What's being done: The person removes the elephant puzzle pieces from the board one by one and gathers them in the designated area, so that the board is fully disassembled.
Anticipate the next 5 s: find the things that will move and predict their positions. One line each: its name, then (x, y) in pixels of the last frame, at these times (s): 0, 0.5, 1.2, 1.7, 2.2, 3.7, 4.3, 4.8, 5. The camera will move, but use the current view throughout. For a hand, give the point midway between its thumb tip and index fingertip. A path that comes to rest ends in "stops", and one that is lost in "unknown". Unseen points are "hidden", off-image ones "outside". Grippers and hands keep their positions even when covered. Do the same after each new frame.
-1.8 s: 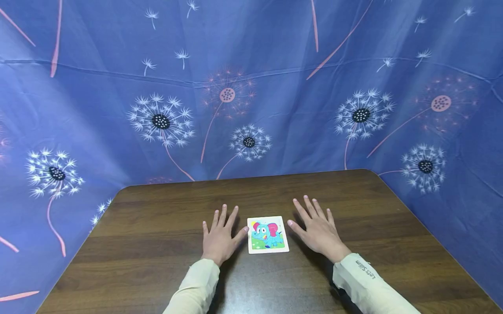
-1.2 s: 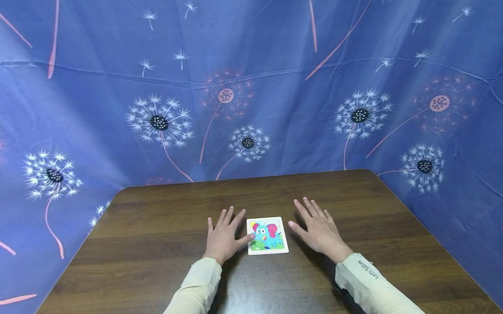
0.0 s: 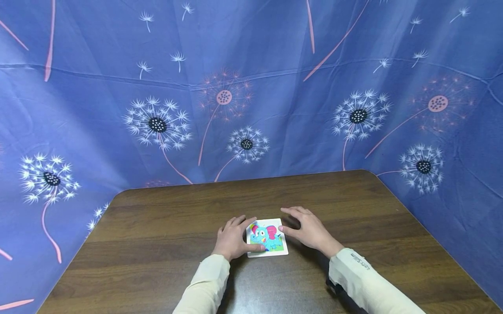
right hand: (286, 221) (283, 224) (280, 228) stops

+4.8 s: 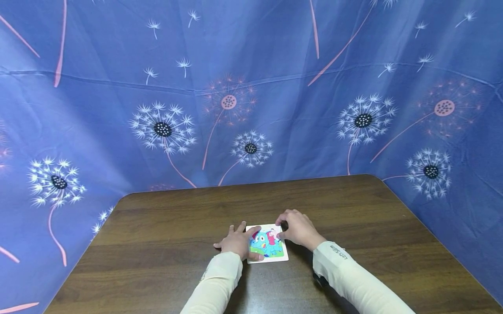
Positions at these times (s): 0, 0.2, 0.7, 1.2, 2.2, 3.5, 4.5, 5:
white and pink puzzle piece: (275, 230) (275, 230) (275, 228) (280, 228) (294, 227) (292, 224) stops
right hand: (282, 234) (281, 233) (281, 231) (288, 230) (301, 229) (299, 227) (300, 226) (297, 231)

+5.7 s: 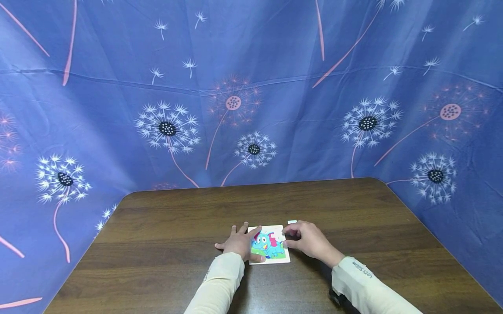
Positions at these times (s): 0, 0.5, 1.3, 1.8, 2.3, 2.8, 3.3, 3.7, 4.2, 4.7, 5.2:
pink, blue and white puzzle piece: (277, 243) (277, 243) (278, 243) (278, 241) (278, 239) (277, 239) (277, 237) (277, 237) (290, 230) (302, 225) (308, 222)
right hand: (288, 242) (284, 245) (285, 247) (284, 246) (284, 246) (283, 246) (283, 245) (286, 241) (296, 233) (309, 228) (315, 224)

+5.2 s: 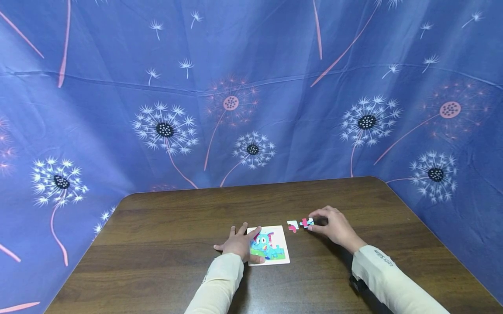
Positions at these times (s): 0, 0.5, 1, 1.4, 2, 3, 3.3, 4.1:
right hand: (315, 225) (315, 225) (315, 227) (316, 226) (315, 227) (298, 241) (292, 245) (284, 253)

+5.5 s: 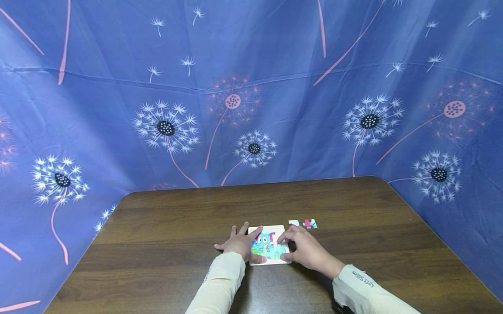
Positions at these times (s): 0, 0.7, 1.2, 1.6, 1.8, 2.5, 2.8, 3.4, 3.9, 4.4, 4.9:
blue and green puzzle piece: (281, 250) (282, 250) (281, 250) (280, 248) (280, 246) (279, 245) (287, 238) (305, 228) (316, 224) (324, 221) (326, 220)
right hand: (285, 255) (285, 256) (285, 255) (287, 252) (286, 251) (287, 251) (295, 244) (313, 233) (324, 228) (333, 225) (335, 226)

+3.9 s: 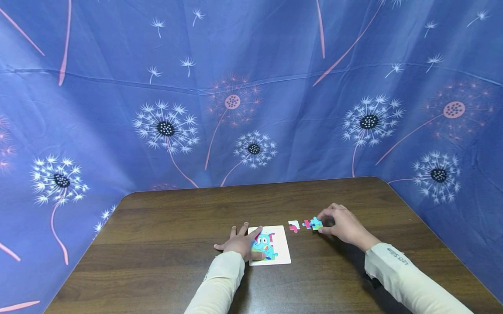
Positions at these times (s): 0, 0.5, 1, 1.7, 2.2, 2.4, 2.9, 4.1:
blue and green puzzle piece: (316, 224) (324, 222) stops
right hand: (324, 229) (332, 225) (335, 226) (335, 227) (329, 227) (325, 228) (312, 233) (289, 239)

